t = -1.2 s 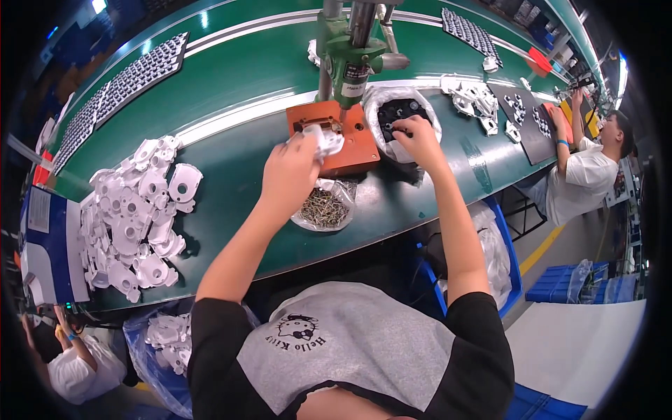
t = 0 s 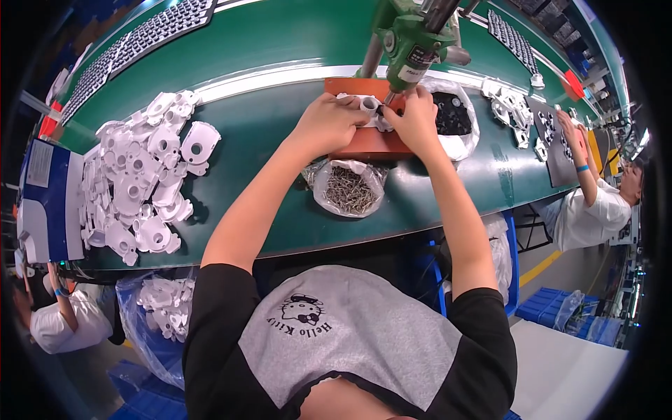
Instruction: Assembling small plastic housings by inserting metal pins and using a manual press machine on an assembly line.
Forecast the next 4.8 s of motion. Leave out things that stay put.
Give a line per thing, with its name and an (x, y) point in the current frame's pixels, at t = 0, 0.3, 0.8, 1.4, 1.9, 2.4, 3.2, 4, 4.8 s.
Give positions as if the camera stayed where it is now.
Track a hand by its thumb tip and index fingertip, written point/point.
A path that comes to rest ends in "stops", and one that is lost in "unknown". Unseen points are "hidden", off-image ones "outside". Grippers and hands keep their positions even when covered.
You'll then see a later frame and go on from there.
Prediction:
white plastic housing assembly: (368, 110) (369, 112) (378, 112) (379, 112) (376, 110) (375, 110) (379, 108) (381, 113) (270, 95)
small black plastic gear: (381, 109) (382, 110) (382, 110) (382, 110) (383, 110) (384, 111) (383, 109) (383, 109) (359, 85)
metal press lever with red knob: (467, 8) (467, 8) (467, 8) (467, 8) (467, 8) (467, 8) (501, 31) (545, 71) outside
left hand: (345, 124)/(361, 120) (345, 123)/(361, 118) (346, 124)/(357, 117) (355, 126)/(364, 117) (354, 125)/(367, 114) (356, 129)/(365, 118) (354, 129)/(361, 120) (365, 112)/(363, 86) (263, 99)/(251, 81)
right hand: (384, 108)/(395, 95) (347, 182)/(345, 175) (344, 185)/(348, 183) (395, 107)/(395, 107) (386, 105)/(389, 104) (382, 108)/(388, 104) unknown

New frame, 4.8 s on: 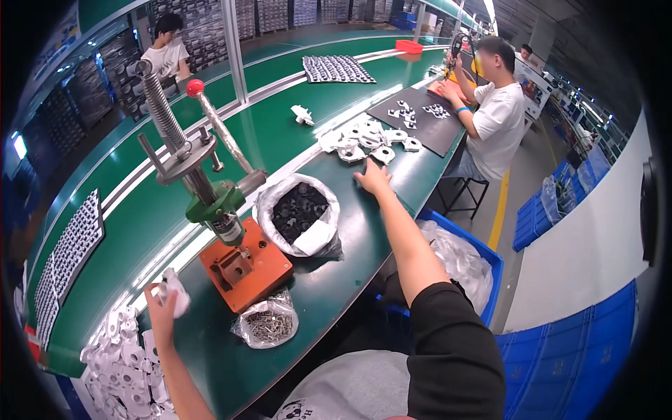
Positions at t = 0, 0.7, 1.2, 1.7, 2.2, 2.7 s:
white plastic housing assembly: (172, 293) (141, 330) (148, 266) (129, 272) stops
small black plastic gear: (201, 272) (146, 292) hidden hidden hidden hidden
white plastic cover plate with round hole: (157, 347) (157, 347) (157, 347) (157, 341) (246, 361) (223, 318)
white plastic housing half: (382, 154) (381, 153) (358, 176) (355, 205) (237, 356) (227, 317)
left hand: (174, 292)/(158, 282) (179, 308)/(153, 275) (161, 267)/(145, 261) (164, 347)/(149, 342) (215, 300)/(244, 306) (211, 325)/(224, 296)
right hand: (355, 174)/(369, 159) (364, 165)/(373, 148) (359, 176)/(369, 174) (360, 211)/(365, 189) (280, 344)/(238, 330) (249, 337)/(240, 289)

